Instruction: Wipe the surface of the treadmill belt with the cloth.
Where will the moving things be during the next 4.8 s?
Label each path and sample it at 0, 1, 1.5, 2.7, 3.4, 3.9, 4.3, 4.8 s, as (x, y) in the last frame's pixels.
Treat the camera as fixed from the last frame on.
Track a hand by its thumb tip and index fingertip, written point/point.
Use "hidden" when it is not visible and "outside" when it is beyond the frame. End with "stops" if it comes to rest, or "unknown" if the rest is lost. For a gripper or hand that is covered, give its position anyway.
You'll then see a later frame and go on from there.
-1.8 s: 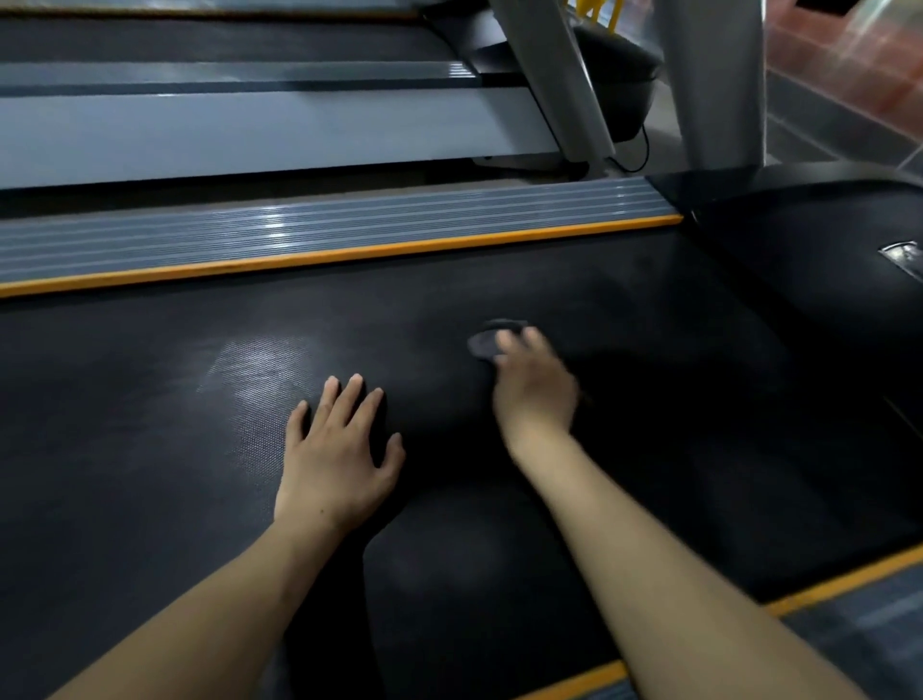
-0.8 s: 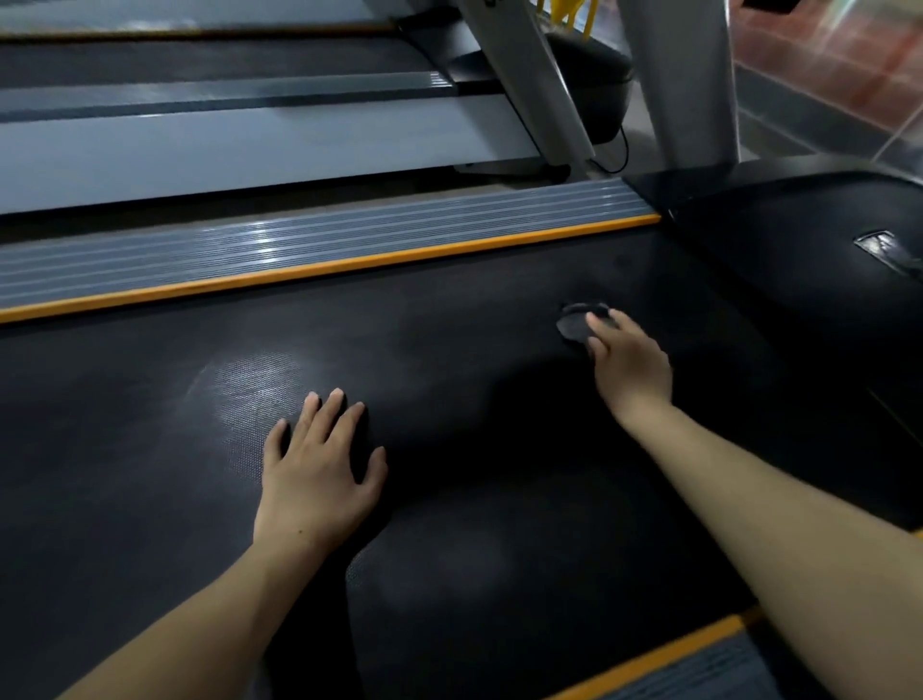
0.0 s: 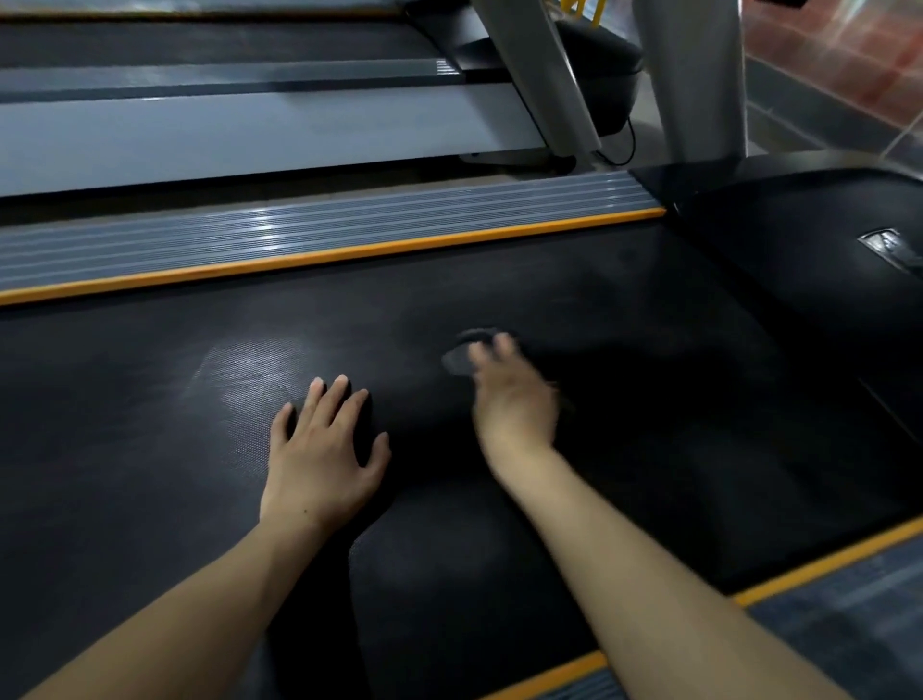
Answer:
dark gray cleaning cloth: (472, 355) (596, 349) (614, 354) (654, 415) (581, 457) (648, 452) (571, 496) (479, 565)
left hand: (381, 434)/(360, 391) (381, 434)/(359, 394) (389, 437)/(370, 397) (404, 566)/(400, 511) (401, 610)/(390, 544) (410, 623)/(401, 573) (406, 623)/(397, 579) (379, 620)/(369, 576)
right hand: (489, 368)/(482, 341) (602, 370)/(594, 345) (624, 377)/(617, 349) (664, 430)/(656, 399) (595, 480)/(579, 446) (669, 476)/(654, 444) (609, 521)/(577, 482) (514, 581)/(482, 544)

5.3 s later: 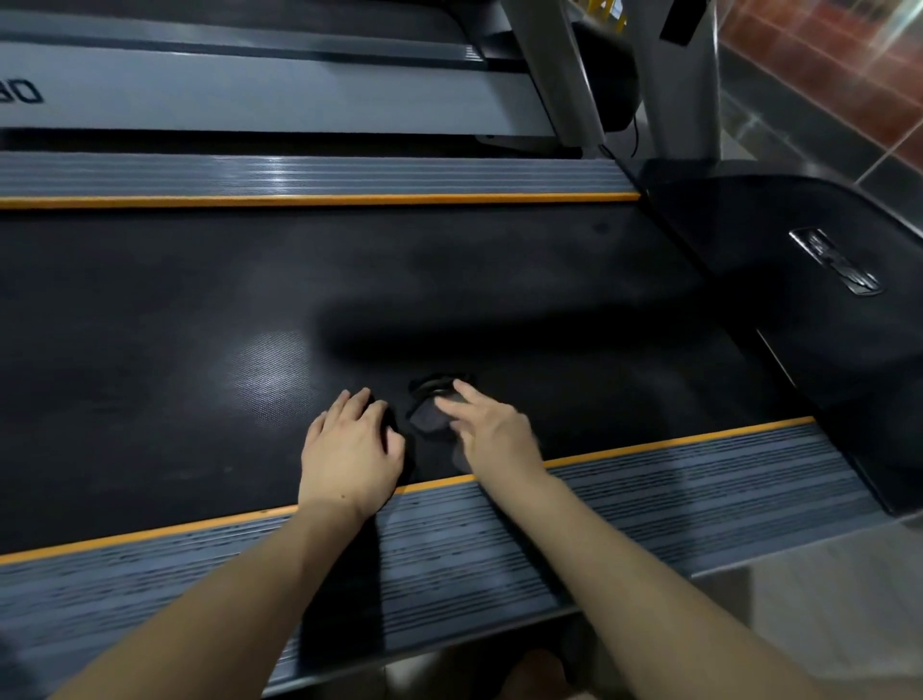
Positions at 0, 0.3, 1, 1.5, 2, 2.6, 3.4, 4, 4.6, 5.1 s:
dark gray cleaning cloth: (437, 408) (549, 370) (460, 399) (460, 418) (443, 415) (318, 401) (309, 359) (351, 281) (376, 222) (335, 221)
left hand: (388, 428)/(379, 406) (394, 430)/(388, 407) (394, 432)/(386, 403) (393, 432)/(387, 409) (359, 465)/(360, 438) (248, 457)/(252, 424) (184, 392)/(196, 364) (230, 321)/(238, 296) (233, 258)/(235, 247) (200, 271)/(213, 255)
right hand: (460, 426)/(436, 403) (565, 378)/(552, 358) (485, 390)/(463, 375) (477, 423)/(460, 403) (456, 430)/(444, 400) (334, 403)/(322, 376) (313, 369)/(326, 339) (361, 285)/(364, 268) (380, 225)/(382, 214) (346, 228)/(337, 217)

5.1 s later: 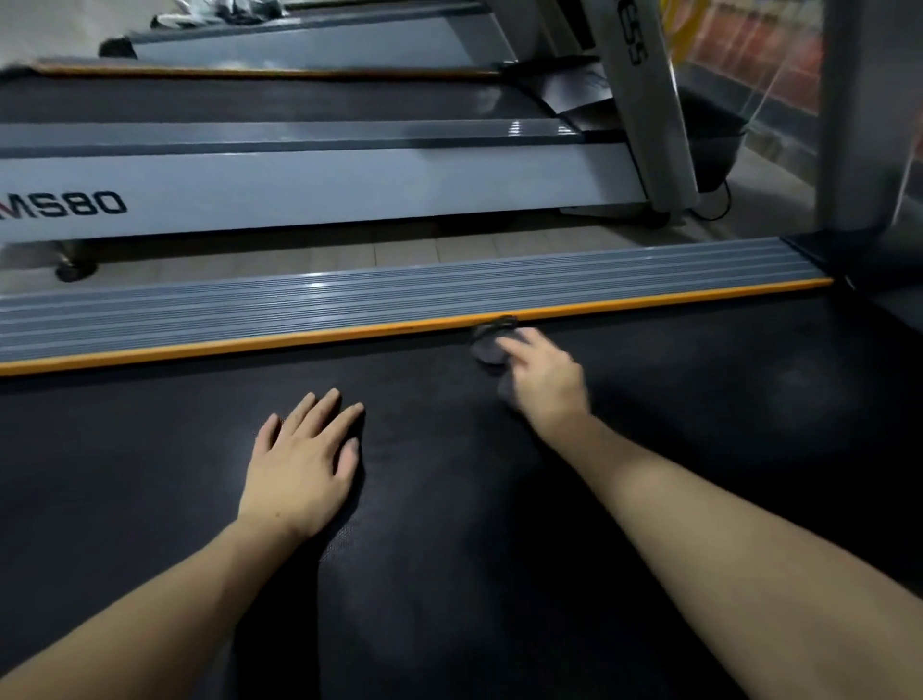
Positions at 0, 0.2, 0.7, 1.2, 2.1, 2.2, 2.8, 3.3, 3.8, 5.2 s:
dark gray cleaning cloth: (498, 351) (549, 341) (530, 343) (399, 368) (566, 347) (484, 360) (471, 373) (552, 379) (569, 395) (394, 402)
left hand: (349, 443)/(355, 409) (350, 440)/(347, 409) (350, 439)/(340, 407) (348, 439)/(336, 408) (353, 439)/(338, 409) (354, 439)/(339, 410) (354, 440)/(340, 409) (356, 440)/(338, 410) (355, 437)/(337, 409) (333, 431)/(330, 410)
right hand: (515, 360)/(500, 345) (557, 356)/(551, 339) (548, 361)/(533, 342) (417, 388)/(398, 365) (568, 372)/(556, 353) (483, 388)/(467, 378) (473, 409)/(463, 396) (542, 414)/(532, 397) (583, 416)/(589, 366) (409, 402)/(400, 381)

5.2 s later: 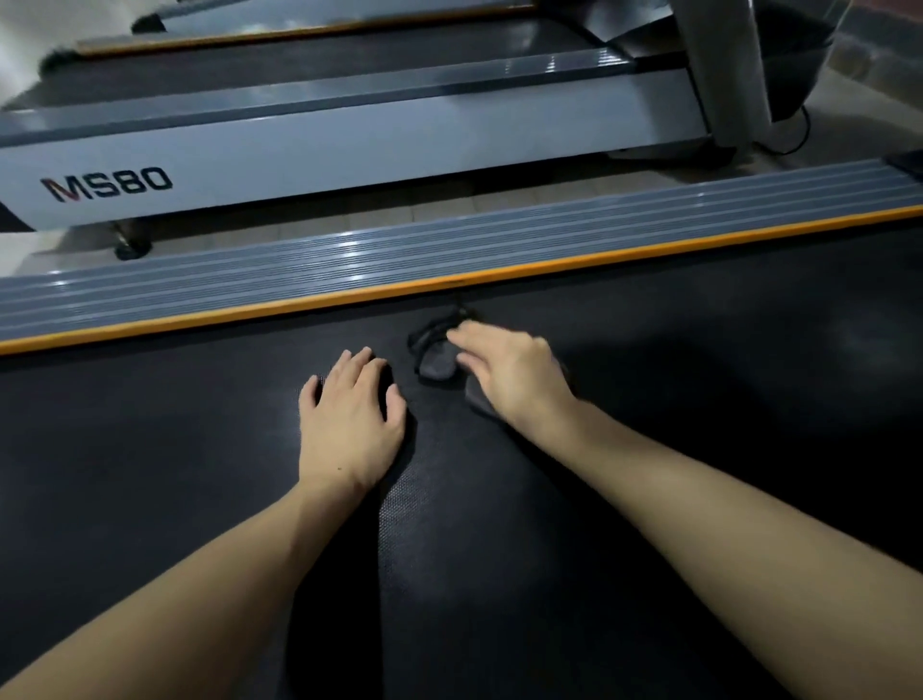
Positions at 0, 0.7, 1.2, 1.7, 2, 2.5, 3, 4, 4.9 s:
dark gray cleaning cloth: (448, 357) (457, 483) (434, 469) (652, 418) (490, 454) (487, 457) (630, 416) (667, 444) (454, 491)
left hand: (388, 387)/(383, 367) (383, 388)/(385, 366) (378, 536)/(382, 493) (415, 554)/(393, 498) (421, 557)/(396, 504) (423, 555)/(400, 508) (421, 554)/(400, 509) (422, 552)/(398, 508) (397, 549)/(382, 499)
right hand: (464, 356)/(453, 334) (480, 477)/(461, 449) (455, 475)/(444, 439) (666, 434)/(663, 403) (519, 466)/(501, 426) (507, 480)/(492, 443) (635, 440)/(622, 410) (700, 487)/(678, 433) (482, 497)/(457, 464)

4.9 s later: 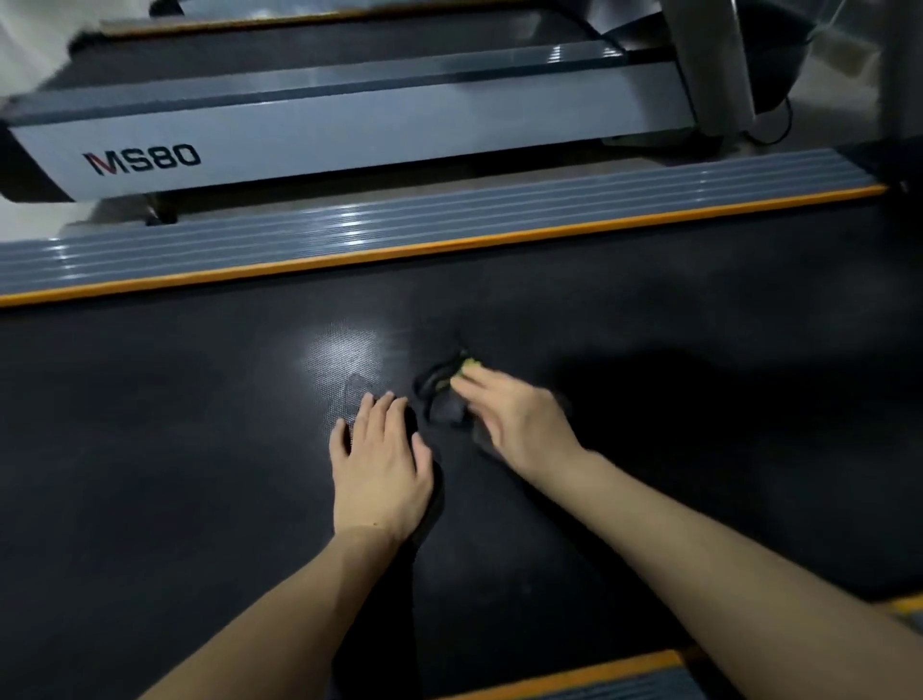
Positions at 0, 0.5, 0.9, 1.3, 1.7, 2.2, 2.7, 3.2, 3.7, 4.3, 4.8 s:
dark gray cleaning cloth: (456, 398) (439, 340) (473, 490) (518, 443) (680, 426) (678, 440) (601, 478) (541, 493) (553, 480) (462, 393) (453, 462)
left hand: (412, 438)/(399, 408) (418, 431)/(407, 403) (413, 468)/(412, 437) (443, 562)/(411, 489) (478, 561)/(433, 477) (478, 585)/(427, 480) (481, 582)/(427, 479) (481, 581)/(428, 481) (482, 580)/(421, 481) (448, 572)/(392, 466) (448, 571)/(390, 467)
right hand: (477, 403)/(458, 379) (456, 348)/(441, 327) (489, 509)/(472, 471) (525, 464)/(526, 426) (706, 444)/(698, 409) (698, 462)/(684, 417) (628, 504)/(609, 452) (563, 506)/(540, 462) (572, 509)/(562, 468) (484, 396)/(468, 372) (482, 459)/(454, 435)

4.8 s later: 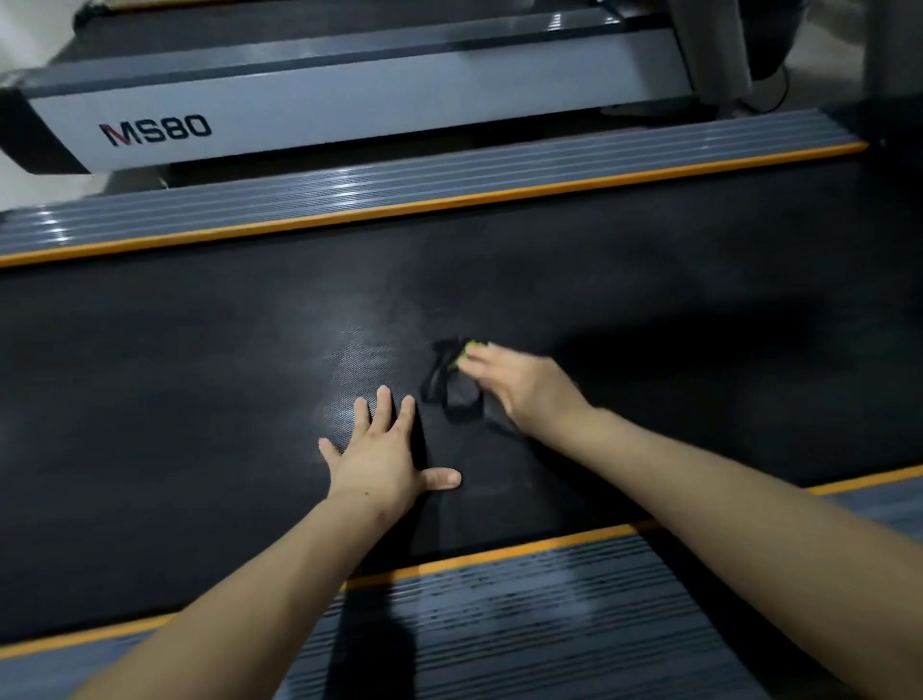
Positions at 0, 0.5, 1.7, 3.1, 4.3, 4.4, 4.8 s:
dark gray cleaning cloth: (463, 384) (472, 434) (470, 451) (486, 449) (525, 446) (628, 420) (503, 441)
left hand: (460, 471)/(406, 390) (454, 469)/(409, 392) (399, 536)/(395, 487) (425, 508)/(423, 478) (446, 509)/(441, 473) (446, 507)/(440, 470) (428, 507)/(424, 471)
right hand: (488, 382)/(463, 360) (498, 445)/(472, 419) (482, 488)/(477, 441) (515, 470)/(494, 430) (565, 472)/(534, 429) (668, 449)/(639, 407) (524, 480)/(517, 437)

